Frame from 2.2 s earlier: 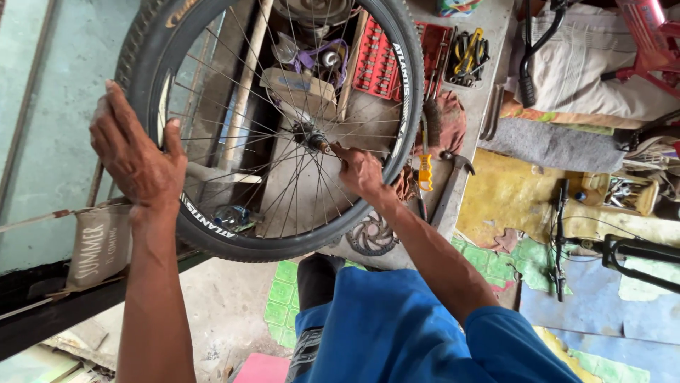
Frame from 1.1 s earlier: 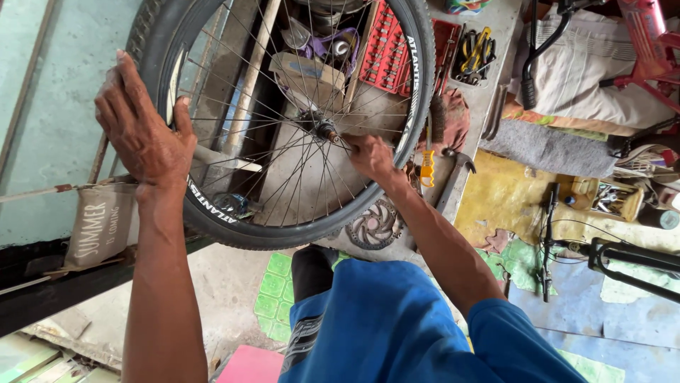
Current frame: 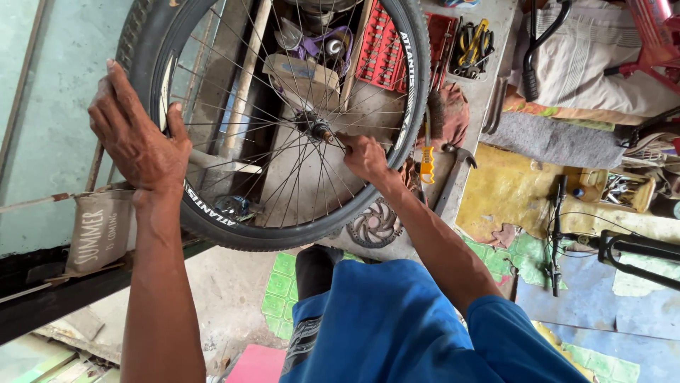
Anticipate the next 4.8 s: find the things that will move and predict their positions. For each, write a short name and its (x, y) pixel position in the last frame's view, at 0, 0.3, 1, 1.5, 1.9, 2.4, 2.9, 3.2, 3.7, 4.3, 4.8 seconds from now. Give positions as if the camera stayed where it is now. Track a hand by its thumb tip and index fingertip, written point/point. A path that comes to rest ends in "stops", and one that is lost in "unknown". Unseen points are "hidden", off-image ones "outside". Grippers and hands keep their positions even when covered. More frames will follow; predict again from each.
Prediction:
right hand: (352, 146)/(333, 132) (378, 147)/(364, 132) (379, 147)/(361, 131) (349, 143)/(329, 128) (396, 153)/(383, 134) (374, 151)/(355, 136) (356, 145)/(339, 132) (384, 150)/(368, 131) (357, 147)/(338, 129) (348, 138)/(330, 127) (366, 141)/(349, 130)

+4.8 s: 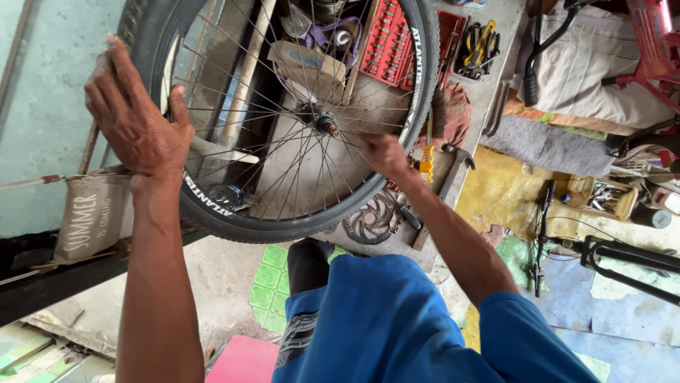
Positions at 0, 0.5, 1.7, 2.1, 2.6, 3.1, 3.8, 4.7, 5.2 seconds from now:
small orange rag: (412, 173) (412, 173) (412, 173) (412, 173) (407, 174) (402, 175) (397, 168) (388, 139) (355, 132)
left hand: (177, 100)/(114, 53) (177, 100)/(113, 52) (295, 129)/(279, 110) (291, 132)/(274, 109) stops
right hand: (369, 137)/(351, 125) (391, 142)/(380, 125) (374, 143)/(359, 129) (354, 141)/(339, 129) (391, 167)/(379, 152) (386, 188)/(385, 192) (402, 166)/(401, 158) (375, 134)/(375, 129) (349, 129)/(345, 123)

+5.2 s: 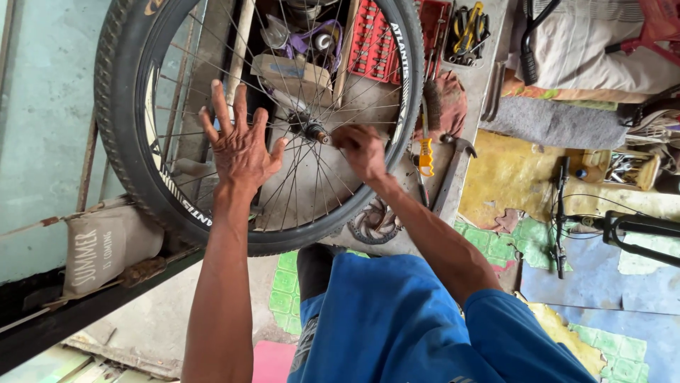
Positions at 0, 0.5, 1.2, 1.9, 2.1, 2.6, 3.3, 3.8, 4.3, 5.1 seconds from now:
small orange rag: (342, 138) (342, 138) (384, 147) (396, 176) stops
left hand: (282, 143)/(263, 122) (284, 140)/(264, 119) (283, 140)/(261, 119) (283, 140)/(262, 118) (284, 140)/(263, 116) (284, 139)/(264, 119) (286, 136)/(265, 119) (294, 147)/(266, 119) stops
right hand: (341, 132)/(337, 127) (333, 131)/(333, 123) (373, 140)/(369, 138) (392, 217)/(378, 207) (385, 216)/(374, 211) (369, 158)/(378, 157) (359, 138)/(351, 126) (364, 120)/(359, 104) (366, 116)/(358, 97) (377, 101)/(369, 84)

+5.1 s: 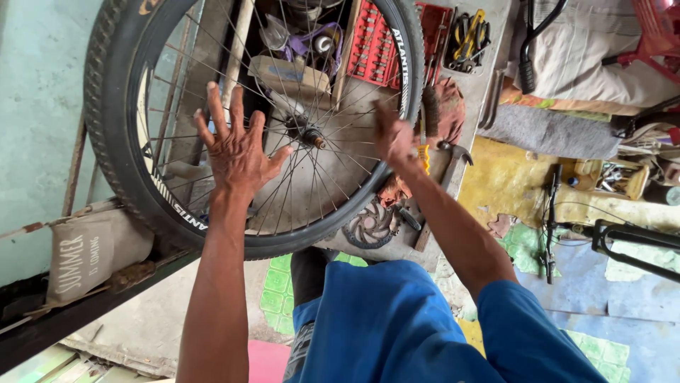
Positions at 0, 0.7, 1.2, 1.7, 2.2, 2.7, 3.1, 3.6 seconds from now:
right hand: (376, 106)/(369, 89) (395, 102)/(386, 82) (385, 105)/(378, 88) (368, 116)/(360, 98) (370, 122)/(362, 104) (387, 111)/(375, 91) (348, 135)/(340, 114) (339, 149)/(331, 128)

